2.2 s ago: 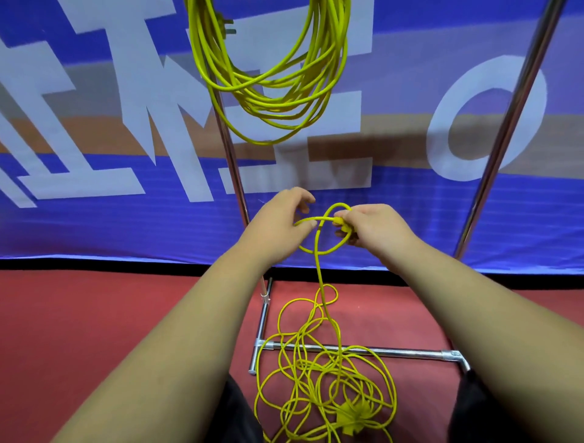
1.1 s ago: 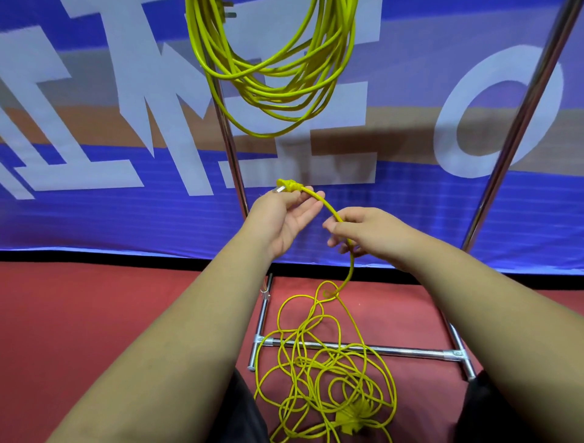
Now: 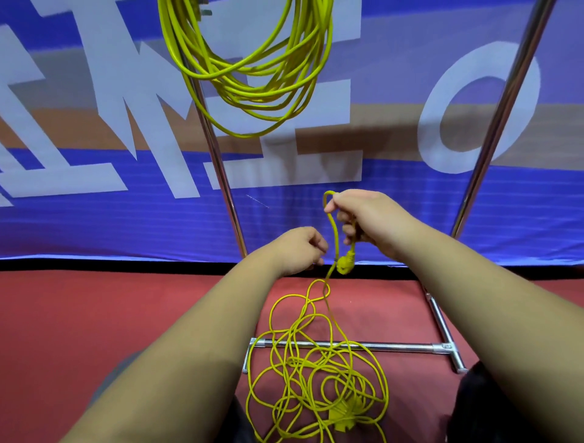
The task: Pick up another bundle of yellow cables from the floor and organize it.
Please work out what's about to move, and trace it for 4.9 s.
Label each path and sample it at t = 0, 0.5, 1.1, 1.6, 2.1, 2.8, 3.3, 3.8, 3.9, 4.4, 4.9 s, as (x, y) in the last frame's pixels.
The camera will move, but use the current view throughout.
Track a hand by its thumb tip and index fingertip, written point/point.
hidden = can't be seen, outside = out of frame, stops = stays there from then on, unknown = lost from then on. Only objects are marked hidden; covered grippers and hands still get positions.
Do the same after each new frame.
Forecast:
yellow extension cord: (315, 358) (330, 352) (325, 350) stops
left hand: (314, 258)/(325, 249) (341, 280)/(335, 282) (312, 192)/(316, 187) (306, 203)/(311, 197) (302, 194)/(315, 185) (299, 224)/(298, 211) (324, 205)/(322, 207) (303, 219)/(306, 213) (317, 226)/(324, 202) (324, 206)/(334, 193) (309, 200)/(318, 196)
right hand: (335, 200)/(327, 211) (370, 186)/(357, 194) (371, 204)/(360, 215) (376, 225)/(360, 222) (368, 213)/(365, 200) (354, 209)/(345, 219) (342, 201)/(336, 223) (343, 190)/(342, 214) (343, 192)/(342, 217) (334, 192)/(334, 222) (335, 196)/(334, 222)

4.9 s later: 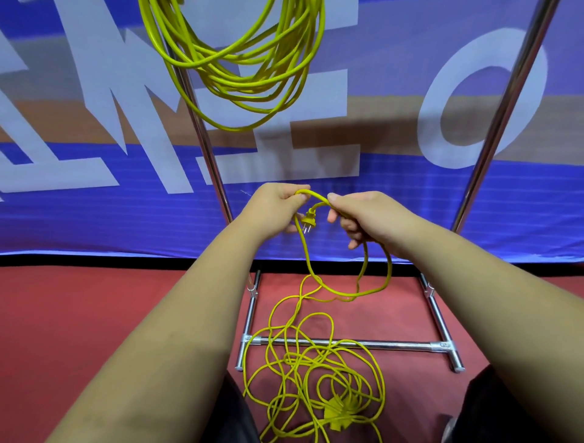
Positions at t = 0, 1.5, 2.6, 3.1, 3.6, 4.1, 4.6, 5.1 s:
yellow extension cord: (314, 354) (312, 353) (314, 354) (320, 352) (350, 353) (338, 353) (323, 352) (319, 337)
left hand: (303, 197)/(312, 193) (312, 212)/(305, 186) (326, 196)/(337, 188) (298, 270)/(295, 272) (338, 339)/(342, 311) (323, 320)/(316, 324) (314, 222)/(317, 231) (319, 177)/(326, 178)
right hand: (328, 193)/(327, 221) (336, 189)/(338, 217) (332, 189)/(335, 217) (353, 186)/(339, 203) (381, 201)/(366, 207) (388, 201)/(380, 209) (369, 199)/(374, 211) (337, 189)/(326, 200)

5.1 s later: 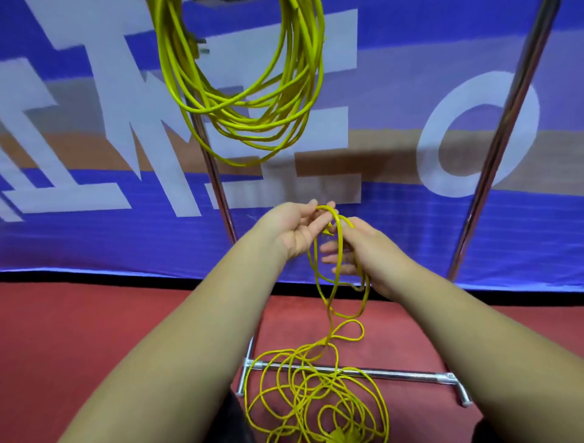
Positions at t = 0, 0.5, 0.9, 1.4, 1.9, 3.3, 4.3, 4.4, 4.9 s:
yellow extension cord: (318, 367) (314, 372) (314, 371) (317, 370) (321, 369) (327, 372) (331, 377) (336, 377) (354, 375)
left hand: (319, 208)/(326, 209) (309, 221)/(309, 237) (299, 208)/(309, 225) (316, 246)/(316, 228) (300, 232)/(330, 215) (321, 233)/(316, 253) (321, 324)/(339, 304) (336, 355)/(357, 328) (336, 391)/(343, 390)
right hand: (336, 220)/(326, 231) (334, 218)/(330, 241) (323, 226)/(318, 246) (337, 217)/(332, 240) (347, 226)/(330, 239) (348, 218)/(355, 230) (359, 216)/(352, 231) (361, 216)/(353, 230) (377, 232)/(372, 242)

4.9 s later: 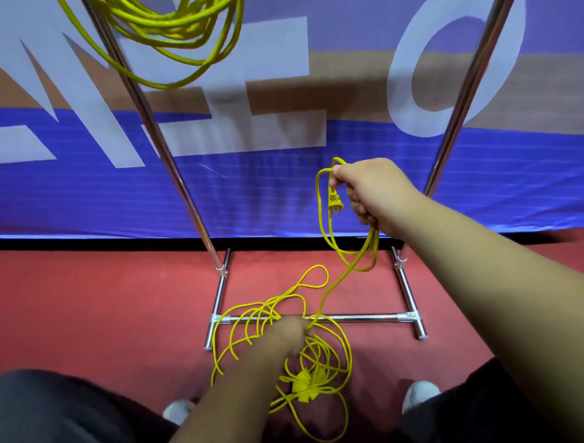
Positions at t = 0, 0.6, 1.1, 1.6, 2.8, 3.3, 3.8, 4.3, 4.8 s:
yellow extension cord: (315, 324) (282, 329) (270, 328) (269, 328) (270, 323) (278, 324) (279, 325) (282, 320) (288, 319)
left hand: (300, 338)/(308, 337) (268, 198)/(280, 195) (262, 150)/(274, 138) (220, 186)/(229, 188) (232, 152)/(235, 159) (271, 197)/(275, 168) (284, 190)/(287, 157) (280, 169)/(282, 174) (287, 163)/(290, 166)
right hand: (338, 173)/(332, 185) (353, 158)/(354, 171) (293, 167)/(285, 177) (301, 176)/(303, 190) (279, 146)/(283, 186) (286, 164)/(283, 183) (280, 166)/(283, 185) (295, 155)/(301, 176) (300, 147)/(320, 176)

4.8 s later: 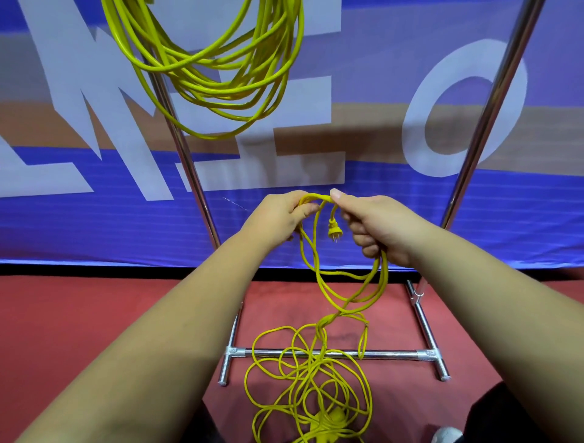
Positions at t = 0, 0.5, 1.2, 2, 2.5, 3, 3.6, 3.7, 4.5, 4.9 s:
yellow extension cord: (318, 354) (319, 356) (316, 355) (320, 352) (319, 352) (317, 350) (320, 352) (325, 351) (329, 354) (320, 361)
left hand: (315, 202)/(317, 204) (275, 180)/(287, 181) (302, 220)/(293, 212) (285, 193)/(302, 186) (294, 192)/(319, 159) (303, 195)/(321, 177) (306, 292)/(310, 279) (317, 312)/(323, 291) (310, 305)/(305, 311) (304, 211)/(300, 224)
right hand: (331, 191)/(349, 216) (329, 197)/(334, 226) (333, 187)/(336, 204) (342, 181)/(339, 208) (326, 204)/(325, 216) (333, 184)/(336, 203) (349, 184)/(343, 199) (352, 183)/(347, 200) (362, 220)/(363, 235) (360, 202)/(362, 216)

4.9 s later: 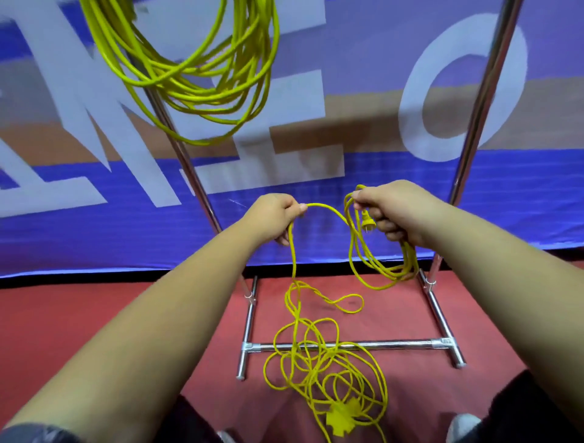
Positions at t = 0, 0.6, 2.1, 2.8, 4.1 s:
yellow extension cord: (324, 352) (311, 348) (333, 355) (323, 354) (330, 348)
left hand: (302, 207)/(298, 219) (282, 183)/(287, 190) (316, 355)/(328, 354) (297, 241)/(308, 240) (287, 236)/(273, 220)
right hand: (354, 193)/(357, 207) (316, 202)/(308, 215) (352, 186)/(340, 186) (366, 164)/(364, 180) (344, 197)/(341, 212)

